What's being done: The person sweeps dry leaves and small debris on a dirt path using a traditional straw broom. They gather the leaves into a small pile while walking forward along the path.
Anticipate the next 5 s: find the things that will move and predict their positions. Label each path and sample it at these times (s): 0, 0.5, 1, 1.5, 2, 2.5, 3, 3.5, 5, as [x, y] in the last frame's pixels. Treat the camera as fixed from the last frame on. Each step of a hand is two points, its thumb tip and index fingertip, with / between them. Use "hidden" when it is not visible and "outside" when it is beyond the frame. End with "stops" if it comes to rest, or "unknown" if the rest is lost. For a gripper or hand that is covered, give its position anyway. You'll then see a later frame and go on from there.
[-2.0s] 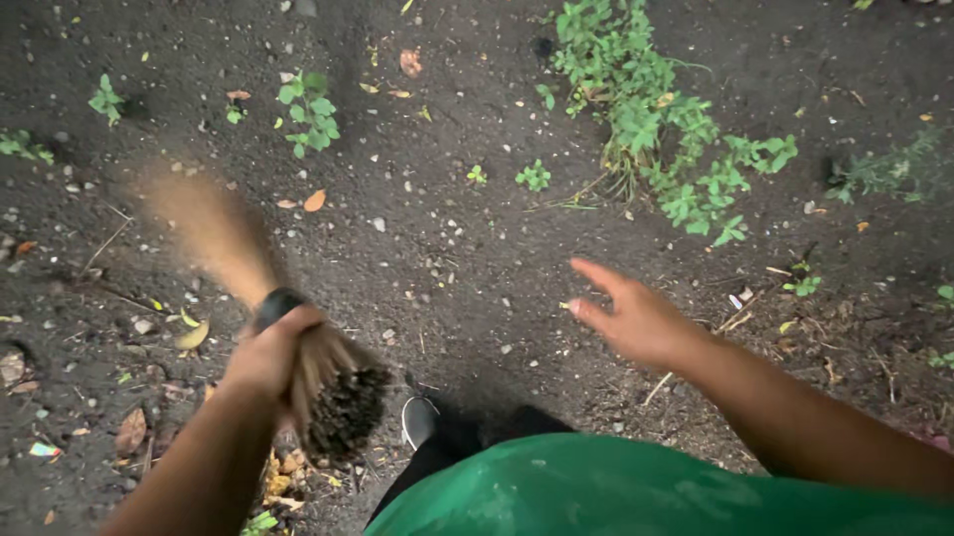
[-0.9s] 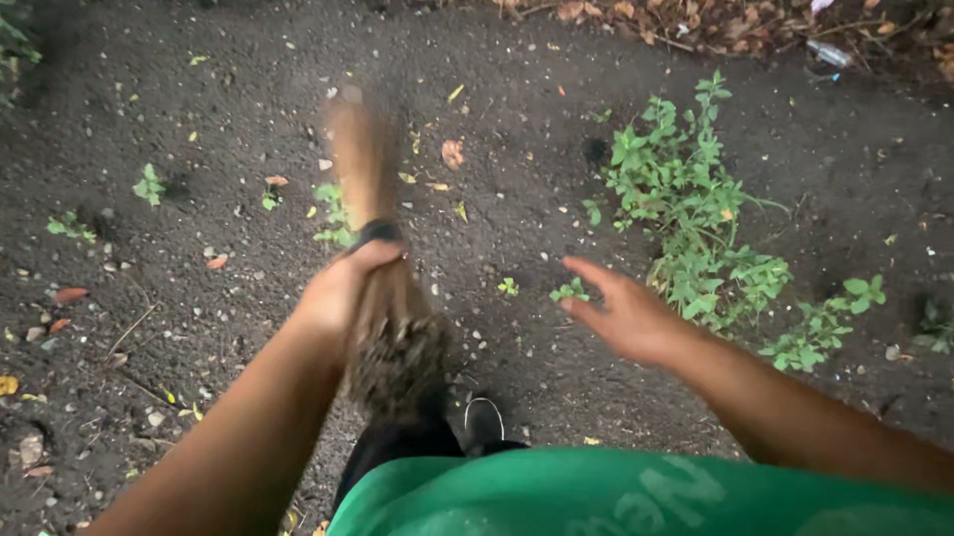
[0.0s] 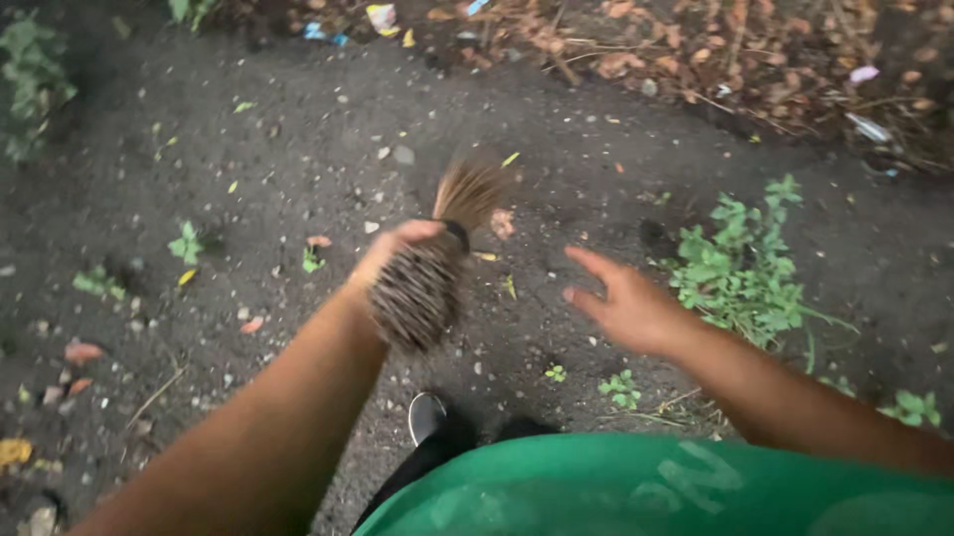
straw broom: [447, 238] [174, 351] [349, 263] [38, 336] outside outside outside outside outside
left hand: [430, 238]/[443, 248] [208, 318]/[227, 319] [323, 273]/[352, 281] [65, 333]/[65, 336] outside outside outside outside outside
right hand: [564, 296]/[566, 249] [510, 183]/[501, 145] [398, 150]/[376, 116] [228, 165]/[217, 130] [35, 193]/[20, 157] outside outside outside outside

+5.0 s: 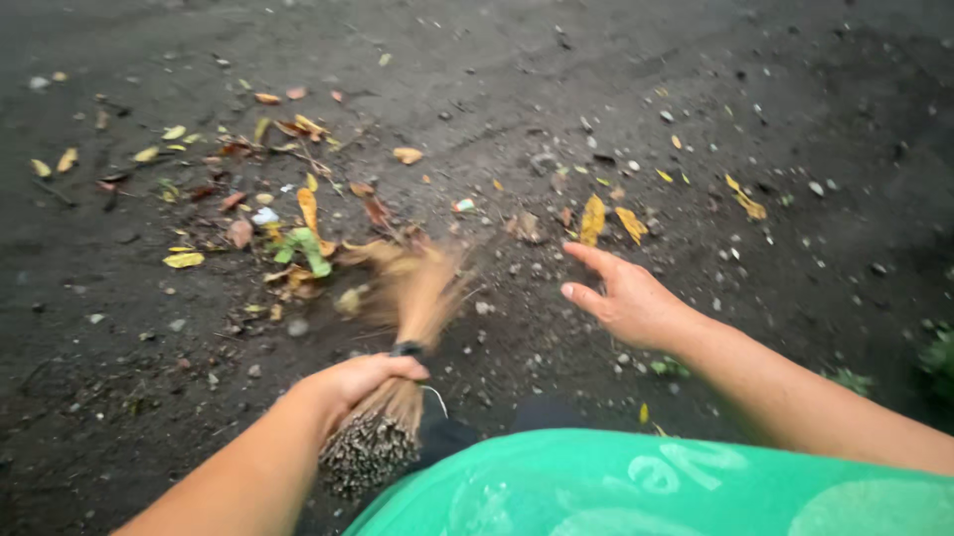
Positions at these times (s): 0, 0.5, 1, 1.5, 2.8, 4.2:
straw broom: [405, 354] [150, 431] [367, 259] [117, 284] [168, 184] outside
pile of dry leaves and debris: [298, 223] [261, 188] [278, 120] [248, 71] [230, 37] outside
left hand: [417, 373]/[417, 391] [172, 442]/[174, 454] [368, 274]/[365, 273] [156, 290]/[160, 316] [155, 202]/[187, 203] outside
right hand: [567, 292]/[569, 247] [481, 209]/[475, 166] [454, 123]/[449, 91] [377, 78]/[372, 49] [254, 59]/[269, 32] [140, 8]/outside

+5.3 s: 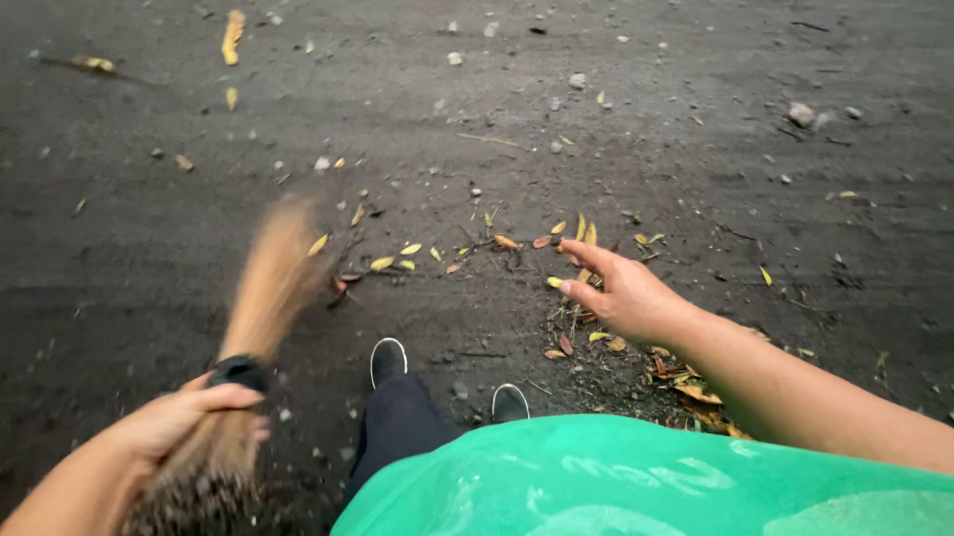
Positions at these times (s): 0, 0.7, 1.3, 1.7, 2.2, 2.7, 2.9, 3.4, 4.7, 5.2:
straw broom: [238, 377] [249, 237] [223, 245] [157, 139] [137, 141] [170, 103] [44, 117] [72, 57] outside outside
long yellow leaf: [232, 36] [232, 36] [232, 36] [232, 36] [232, 36] [232, 36] [232, 36] [232, 36] hidden outside
left hand: [261, 393]/[257, 375] [218, 251]/[249, 259] [235, 255]/[240, 279] [130, 149]/[169, 180] [167, 154]/[177, 176] [146, 119]/[167, 105] [58, 131]/[51, 123] [50, 71]/[88, 68] outside outside
right hand: [562, 288]/[561, 241] [419, 211]/[436, 174] [374, 183]/[398, 152] [335, 138]/[354, 108] [327, 32]/[340, 8] outside outside outside outside outside

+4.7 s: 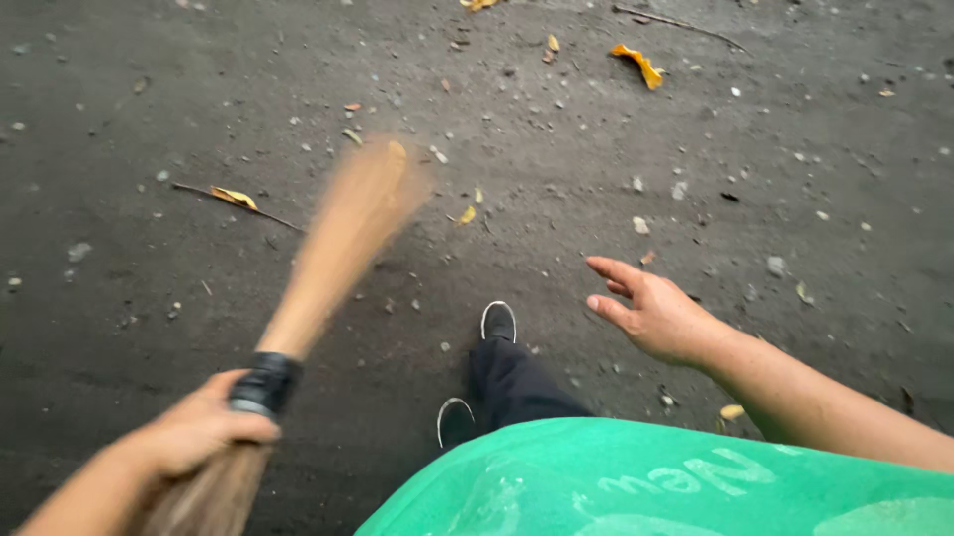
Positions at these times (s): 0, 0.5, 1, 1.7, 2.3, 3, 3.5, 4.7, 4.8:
straw broom: [268, 383] [417, 283] [194, 213] [261, 52] [325, 68] outside outside outside outside
long yellow leaf: hidden [436, 100] [417, 41] outside [684, 232] stops
twig with yellow leaf: [234, 198] [234, 198] [234, 198] outside [710, 197] stops
left hand: [274, 423]/[263, 378] [408, 313]/[401, 291] [209, 231]/[191, 224] [231, 40]/[257, 76] [316, 73]/[320, 92] outside outside outside outside
right hand: [593, 304]/[592, 260] [601, 164]/[600, 133] [524, 97]/[525, 71] [435, 18]/outside [445, 27]/[470, 14] outside outside outside outside

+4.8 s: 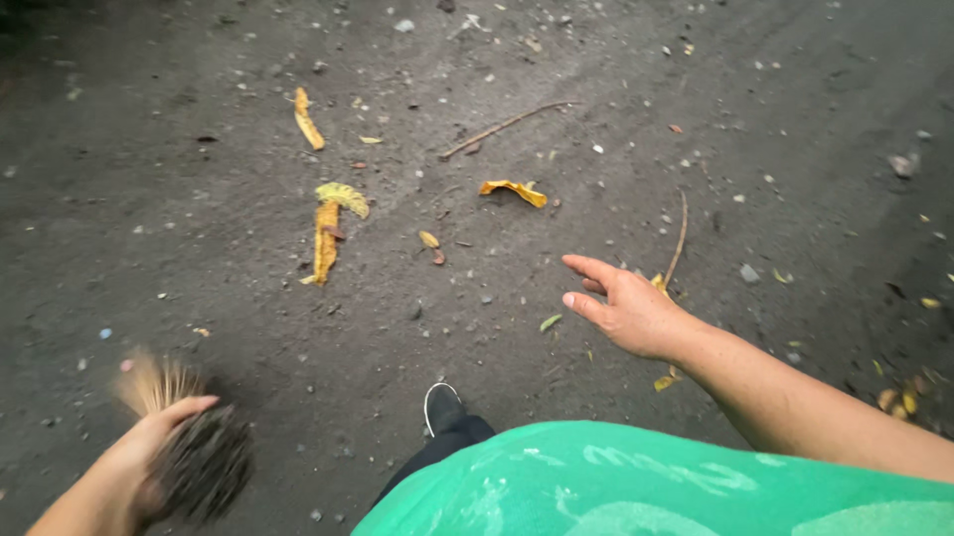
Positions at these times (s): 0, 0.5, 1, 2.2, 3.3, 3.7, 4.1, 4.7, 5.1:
straw broom: [182, 424] [380, 280] [209, 246] [360, 2] outside outside outside outside outside
long orange-yellow leaf: [325, 241] [338, 174] [678, 133] stops
speckled yellow-green leaf: [344, 197] [311, 162] [575, 139] stops
narrow yellow leaf: [307, 119] [307, 119] [307, 119] [307, 119] outside [660, 94] stops
long thin twig: [504, 125] [504, 125] [504, 125] hidden outside [602, 25] stops
left hand: [225, 399]/[239, 416] [372, 296]/[378, 324] [254, 233]/[271, 251] [353, 4]/[355, 35] outside outside outside outside outside
right hand: [568, 302]/[567, 259] [536, 253]/[537, 213] [517, 110]/[512, 82] outside outside outside outside outside outside

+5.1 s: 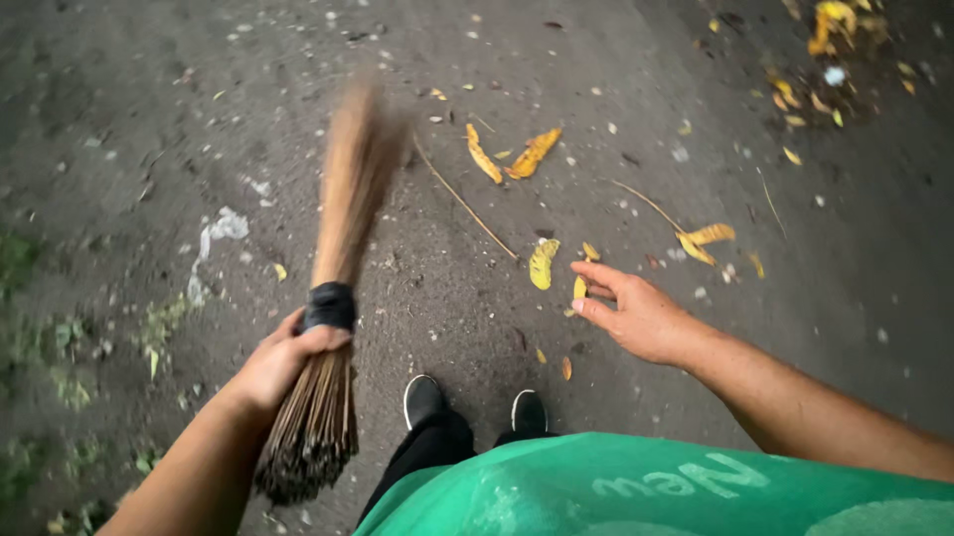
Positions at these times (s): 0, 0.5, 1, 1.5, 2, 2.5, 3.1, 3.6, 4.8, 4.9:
straw broom: [329, 308] [416, 290] [539, 342] [496, 215] [601, 364] [536, 166] [699, 212] [757, 119] [923, 157] [932, 205]
speckled yellow-green leaf: [543, 264] [543, 264] [543, 264] [543, 264] [543, 264] [602, 90] [498, 102] stops
long thin twig: [462, 203] [462, 203] [462, 203] [515, 148] [434, 142] [434, 142] [434, 142] [434, 142] hidden hidden
left hand: [345, 337]/[342, 319] [428, 292]/[435, 320] [529, 340]/[528, 374] [516, 242]/[485, 226] [594, 345]/[593, 366] [557, 199]/[525, 175] [698, 226]/[698, 230] [759, 130]/[746, 157] [915, 140]/[916, 152] [930, 179]/[931, 194]
right hand: [577, 308]/[575, 266] [615, 323]/[619, 284] [672, 344]/[680, 309] [702, 393]/[713, 359] [714, 378]/[728, 345] [745, 343]/[753, 316] [856, 291]/[860, 271] [875, 253]/[878, 243] outside outside

